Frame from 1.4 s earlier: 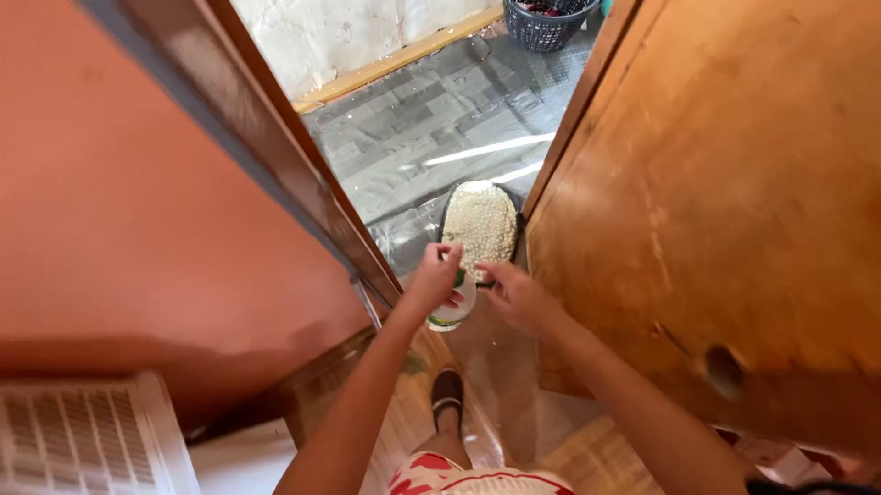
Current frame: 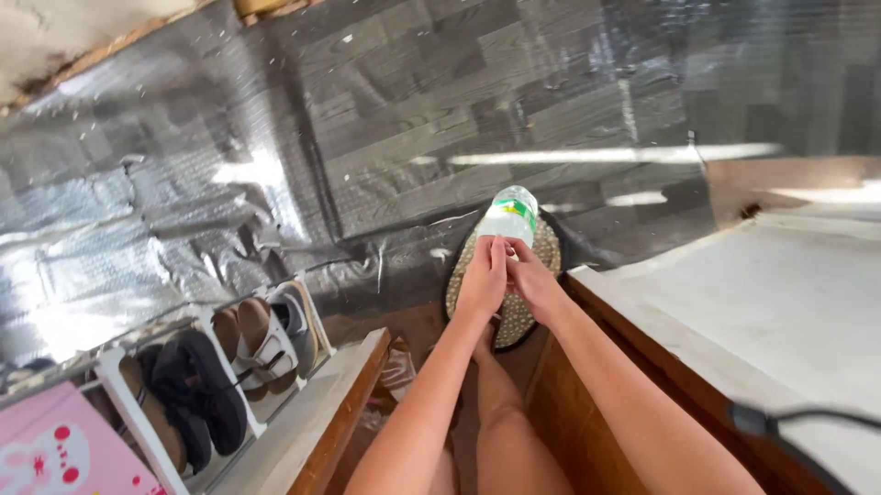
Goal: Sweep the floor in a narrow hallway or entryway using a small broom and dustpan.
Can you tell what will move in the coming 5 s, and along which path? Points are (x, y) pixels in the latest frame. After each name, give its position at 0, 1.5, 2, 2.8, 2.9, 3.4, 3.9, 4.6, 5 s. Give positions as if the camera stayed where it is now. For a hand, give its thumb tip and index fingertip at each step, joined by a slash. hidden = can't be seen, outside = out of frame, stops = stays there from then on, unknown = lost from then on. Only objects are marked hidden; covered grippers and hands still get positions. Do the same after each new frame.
clear plastic bottle with green label: (508, 220) (340, 296) (331, 299) (327, 307) stops
small broom with white handle: outside outside outside outside outside outside outside (392, 433) (421, 352)
left hand: (496, 240)/(502, 246) (316, 306)/(321, 306) (301, 307)/(305, 305) (421, 400)/(433, 396) (423, 401)/(435, 396) (397, 469)/(406, 469) (336, 457)/(334, 444) (408, 410)/(408, 405) (425, 344)/(417, 333)
right hand: (500, 251)/(494, 243) (383, 316)/(384, 314) (417, 315)/(416, 313) (477, 358)/(484, 375) (475, 373)/(479, 390) outside outside (463, 425)/(456, 423) (456, 371)/(450, 375)

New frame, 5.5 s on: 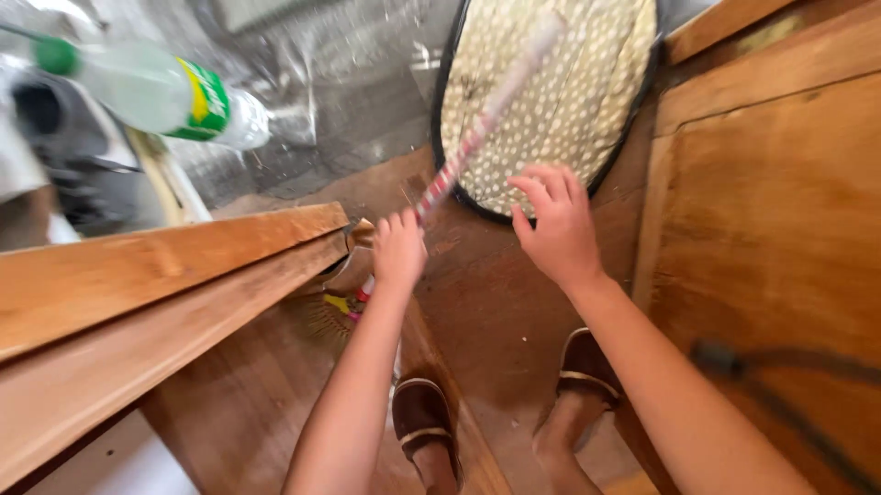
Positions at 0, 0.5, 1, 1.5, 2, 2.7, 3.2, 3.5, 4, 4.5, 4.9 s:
small broom with white handle: (429, 201) (606, 230) outside outside outside outside (762, 85) outside outside (555, 46) (503, 305)
left hand: (421, 232)/(409, 218) (515, 258)/(510, 210) (396, 209)/(370, 159) (408, 222)/(382, 181) (398, 243)/(371, 200) (414, 285)/(400, 269) (395, 337)/(386, 319) (436, 335)/(423, 315) (408, 340)/(396, 320) (361, 345)/(360, 328) (369, 336)/(370, 344)
right hand: (516, 204)/(513, 181) (839, 143)/(827, 77) outside outside outside outside outside outside outside outside/(774, 7) (667, 204)/(697, 191)

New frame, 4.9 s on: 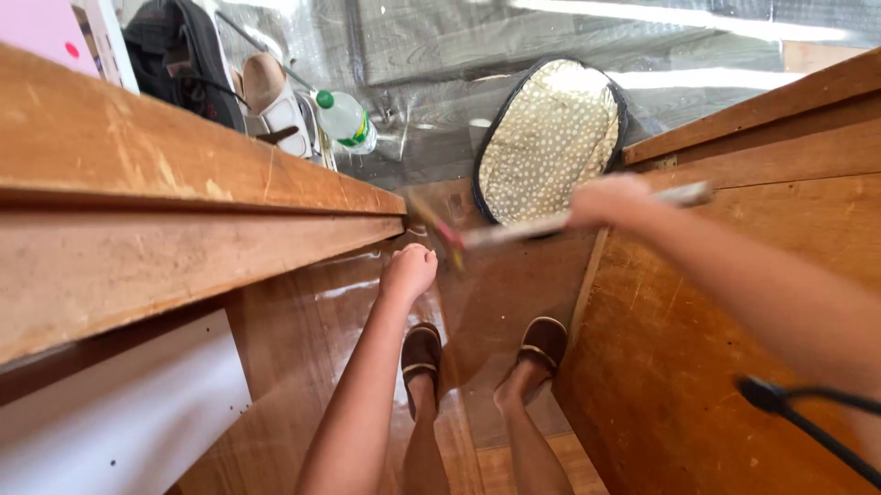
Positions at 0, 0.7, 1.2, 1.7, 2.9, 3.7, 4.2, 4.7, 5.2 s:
small broom with white handle: (502, 232) (525, 165) (521, 182) (517, 359) (528, 252) (561, 87) (662, 53) (547, 129) (565, 114)
left hand: (432, 252)/(428, 260) (435, 256)/(431, 261) (432, 257)/(428, 261) (429, 261)/(425, 266) (433, 275)/(424, 285) (439, 234)/(438, 238) (443, 225)/(438, 236) (470, 201)/(465, 224) (488, 212)/(473, 210)
right hand: (574, 213)/(589, 212) (579, 189)/(598, 186) (576, 185)/(601, 185) (570, 333)/(581, 324) (579, 227)/(587, 224) (626, 117)/(643, 106) (699, 76)/(710, 73) (629, 161)/(654, 173) (542, 194)/(546, 189)

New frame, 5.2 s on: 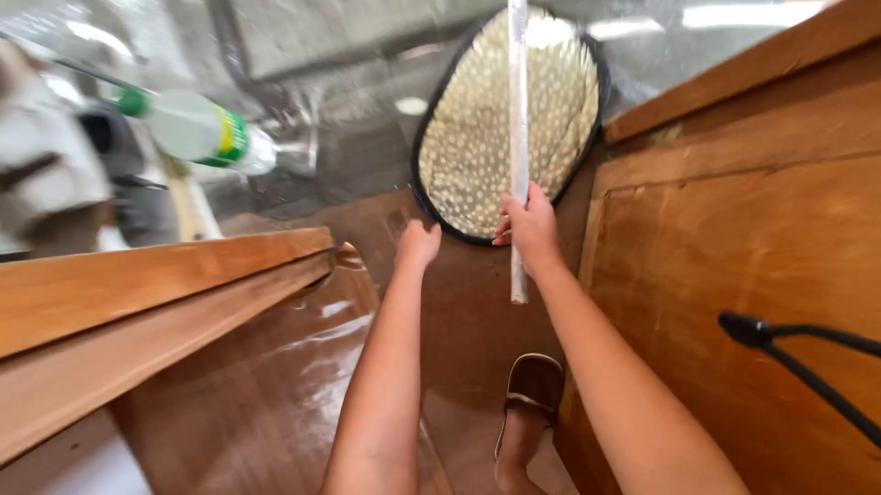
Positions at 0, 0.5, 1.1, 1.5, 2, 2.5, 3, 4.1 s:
small broom with white handle: (518, 83) (576, 133) (680, 109) (553, 213) (553, 334) (551, 336) (611, 42) (419, 80)
oval dotted doormat with dark rim: (507, 127) (513, 140) outside hidden outside outside outside (196, 7)
left hand: (440, 227)/(423, 226) (453, 203)/(441, 204) outside outside outside outside outside outside
right hand: (504, 199)/(508, 191) (558, 211)/(555, 205) (713, 389)/(676, 349) (654, 251)/(645, 248) (699, 301)/(658, 289) (750, 304)/(691, 288) (801, 82)/(764, 59) (504, 151)/(508, 135)

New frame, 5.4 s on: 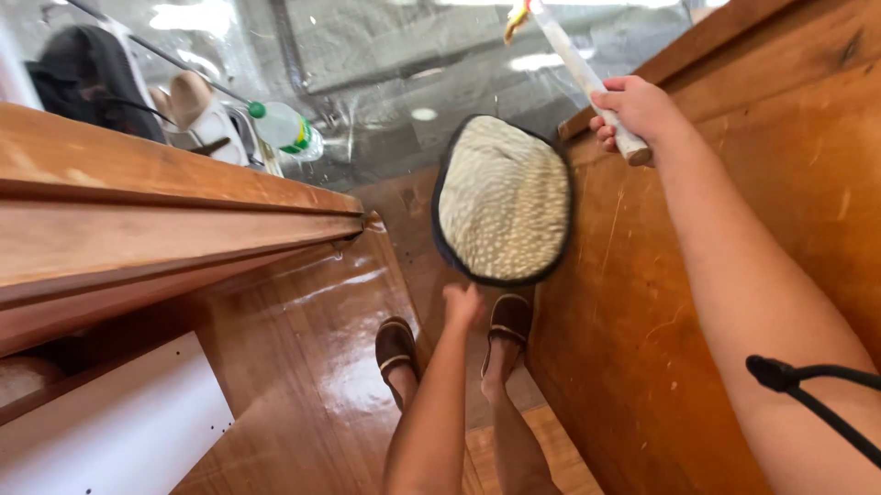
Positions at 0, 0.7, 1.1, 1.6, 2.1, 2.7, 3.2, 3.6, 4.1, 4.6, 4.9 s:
small broom with white handle: (557, 39) (541, 117) (525, 98) (636, 36) outside outside outside outside outside outside outside
oval dotted doormat with dark rim: (504, 201) (487, 212) stops
left hand: (473, 282)/(460, 284) (383, 158)/(364, 163) (364, 124)/(347, 128) (398, 72)/(391, 82) (421, 6)/(415, 16) outside outside outside outside outside outside
right hand: (592, 94)/(595, 87) (579, 204)/(585, 189) (561, 191)/(562, 193) (591, 111)/(590, 112) (631, 10)/(635, 15) outside outside (673, 25)/(675, 33) outside outside outside

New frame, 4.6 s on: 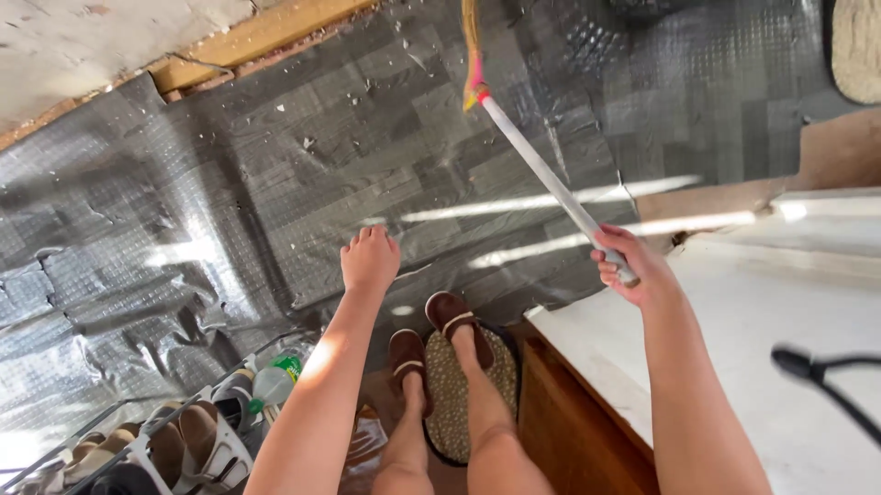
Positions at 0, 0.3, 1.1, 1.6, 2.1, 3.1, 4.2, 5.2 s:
small broom with white handle: (509, 131) (679, 203) (723, 164) (566, 69) (568, 105) (261, 189) outside outside
left hand: (390, 240)/(383, 230) (373, 218)/(367, 217) (371, 177)/(365, 174) (389, 140)/(384, 132) (344, 119)/(339, 111) (226, 201)/(217, 195) (176, 152)/(167, 152) (259, 55)/(252, 62)
right hand: (600, 237)/(598, 227) (677, 245)/(675, 248) (751, 194)/(745, 204) (535, 118)/(554, 115) (559, 156)/(565, 157) (313, 227)/(319, 227) outside outside

